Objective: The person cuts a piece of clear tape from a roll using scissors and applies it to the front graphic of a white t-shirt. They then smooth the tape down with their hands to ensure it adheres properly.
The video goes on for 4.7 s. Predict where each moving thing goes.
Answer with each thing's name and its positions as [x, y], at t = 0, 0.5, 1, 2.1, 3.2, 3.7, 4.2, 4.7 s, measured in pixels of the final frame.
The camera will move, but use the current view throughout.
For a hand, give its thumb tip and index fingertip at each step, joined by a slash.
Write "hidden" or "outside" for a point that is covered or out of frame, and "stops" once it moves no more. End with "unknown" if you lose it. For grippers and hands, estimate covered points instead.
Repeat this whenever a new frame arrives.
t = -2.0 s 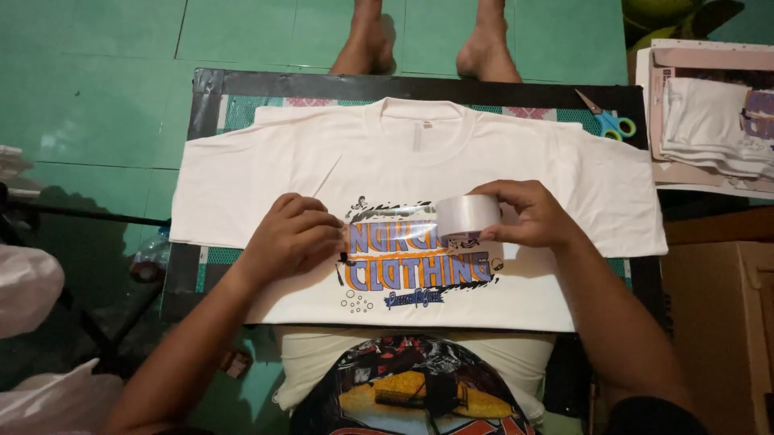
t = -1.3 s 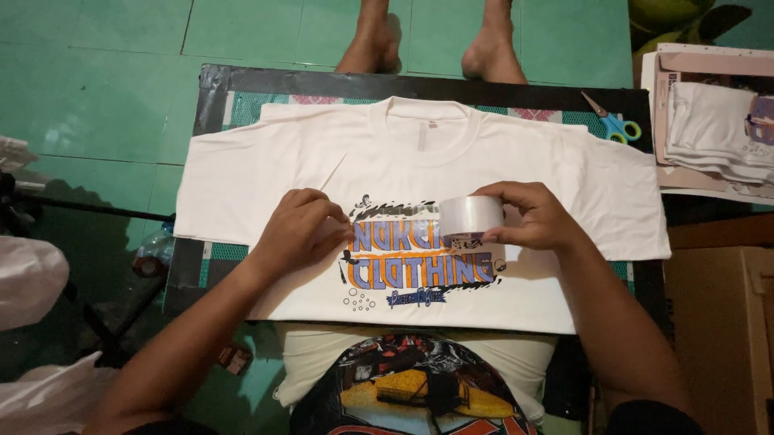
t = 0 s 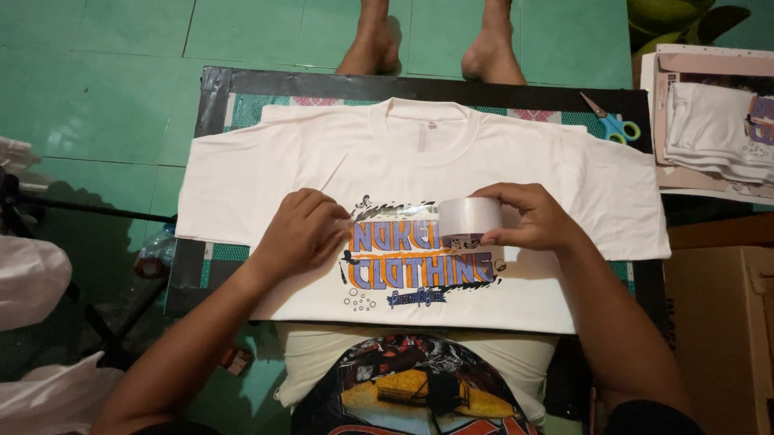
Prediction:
left hand: [347, 232]/[347, 219] [341, 227]/[342, 224] [370, 222]/[368, 209] [414, 222]/[408, 219] stops

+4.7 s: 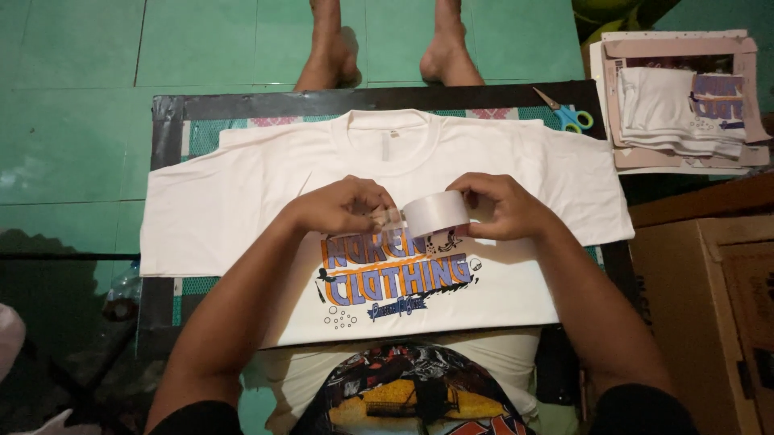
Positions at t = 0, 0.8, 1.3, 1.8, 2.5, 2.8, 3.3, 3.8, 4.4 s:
blue-handled scissors: [565, 114] [565, 114] [564, 111] [543, 107] [542, 119] [574, 112] [669, 90] [665, 118] [669, 170]
left hand: [380, 228]/[379, 230] [376, 225]/[383, 217] [375, 232]/[402, 208] stops
right hand: [457, 230]/[448, 199] [541, 143]/[545, 127] [584, 123]/[587, 119] [556, 127]/[563, 125] [529, 150]/[560, 115] [563, 145]/[580, 108] [648, 123]/[683, 98] [636, 145]/[674, 126] [635, 196]/[680, 178]

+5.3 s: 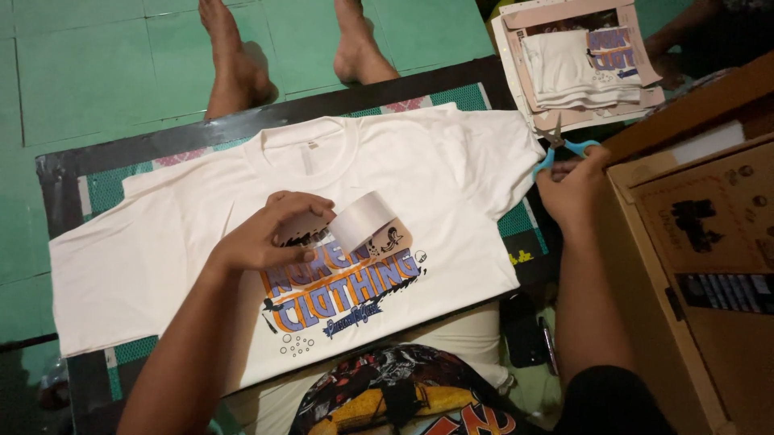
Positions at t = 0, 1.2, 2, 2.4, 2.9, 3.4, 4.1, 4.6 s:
roll of clear tape: [362, 221] [360, 223] [358, 224] [355, 227] [374, 209] [375, 211] [371, 213] [368, 214]
blue-handled scissors: [558, 144] [546, 85] [430, 212] [395, 194] [415, 179] [413, 179] [412, 180] [419, 186]
left hand: [316, 255]/[324, 216] [312, 258]/[326, 218] [316, 261]/[314, 235] [309, 259]/[297, 264] [311, 252]/[300, 266] [313, 253]/[301, 266] [316, 249]/[339, 213] [316, 253]/[347, 210]
right hand: [549, 172]/[582, 154] [543, 114]/[569, 86] [410, 239]/[406, 197] [385, 233]/[381, 177] [408, 216]/[405, 161] [408, 220]/[403, 164] [408, 218]/[403, 165] [414, 225]/[414, 165]

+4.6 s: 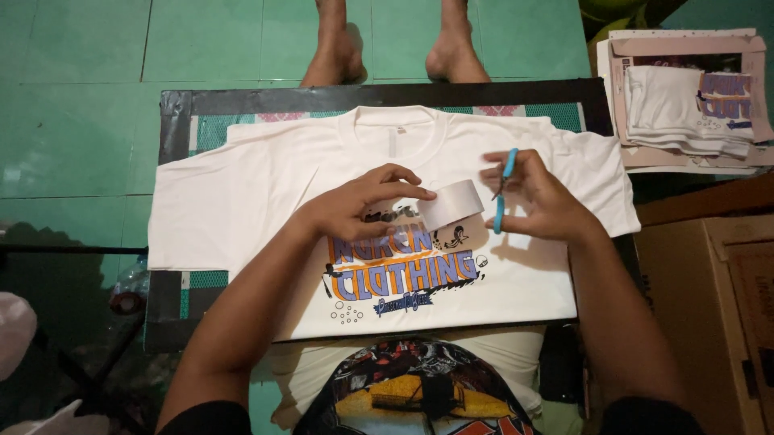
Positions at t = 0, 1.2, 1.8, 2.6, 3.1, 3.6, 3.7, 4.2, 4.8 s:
blue-handled scissors: [503, 190] [435, 262] stops
right hand: [488, 227]/[504, 168] [436, 285]/[440, 307] [436, 278]/[437, 299] [435, 278]/[441, 297] stops

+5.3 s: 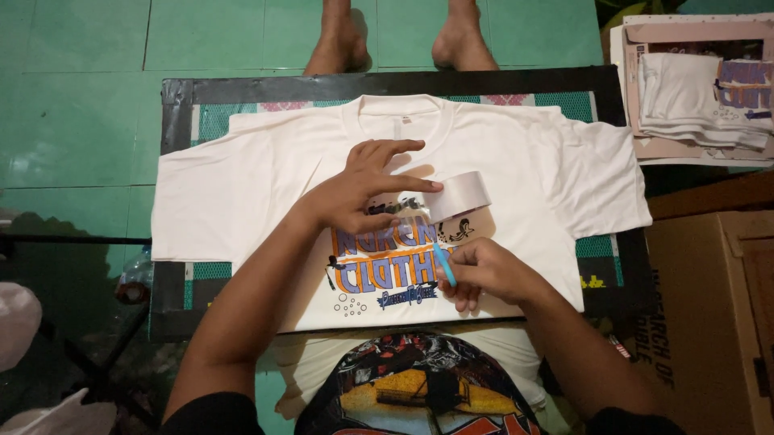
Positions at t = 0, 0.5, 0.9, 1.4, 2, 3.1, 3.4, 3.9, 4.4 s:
blue-handled scissors: [440, 251] [435, 245] [431, 241] [427, 235] [429, 234] [499, 265] [601, 129] [585, 88] [564, 69]
piece of clear tape: hidden hidden hidden hidden hidden [406, 222] [397, 218] [375, 199] [375, 201]
left hand: [397, 225]/[436, 188] [395, 225]/[435, 189] [395, 226]/[436, 188] [396, 225]/[436, 189] [397, 225]/[436, 188] [390, 236]/[439, 180] [391, 232]/[423, 156] [369, 202]/[396, 152] [368, 203]/[400, 156]
right hand: [440, 273]/[447, 293] [439, 266]/[442, 287] [436, 262]/[441, 282] [433, 252]/[437, 272] [435, 252]/[439, 270] [494, 279]/[482, 265] [595, 147]/[606, 136] [600, 100]/[599, 96] [492, 221]/[468, 166]

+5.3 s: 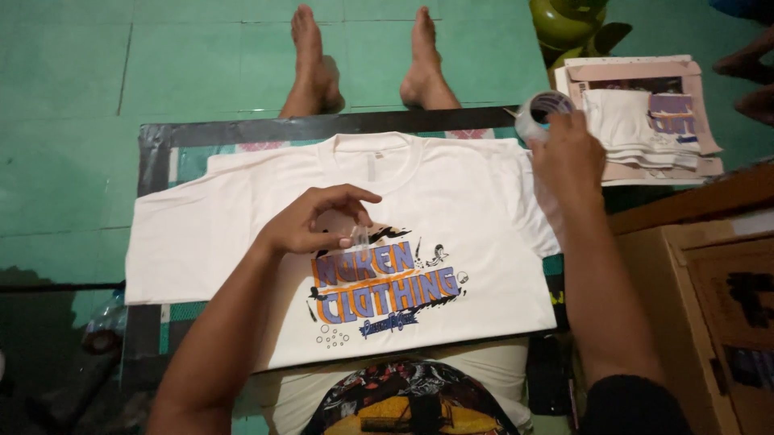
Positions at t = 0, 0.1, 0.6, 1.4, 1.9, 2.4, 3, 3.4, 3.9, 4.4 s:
piece of clear tape: [358, 237] [357, 239] [355, 242] [362, 232] [358, 234] [372, 229] [382, 223] [371, 226] [383, 227] [381, 200]
left hand: [349, 242]/[377, 200] [349, 243]/[377, 200] [350, 244]/[359, 198] [351, 233]/[360, 202] [343, 229]/[364, 218] [337, 220]/[348, 242] [347, 237]/[355, 232] [320, 222]/[327, 219] [352, 232]/[332, 171] [373, 193]/[378, 200]
right hand: [534, 143]/[552, 120] [512, 147]/[529, 117] [373, 230]/[359, 217] [378, 230]/[382, 214] [378, 230]/[384, 215] [398, 217]/[405, 201] [422, 205]/[422, 191] [421, 214]/[418, 203] [413, 210]/[406, 198] [394, 183]/[390, 176]

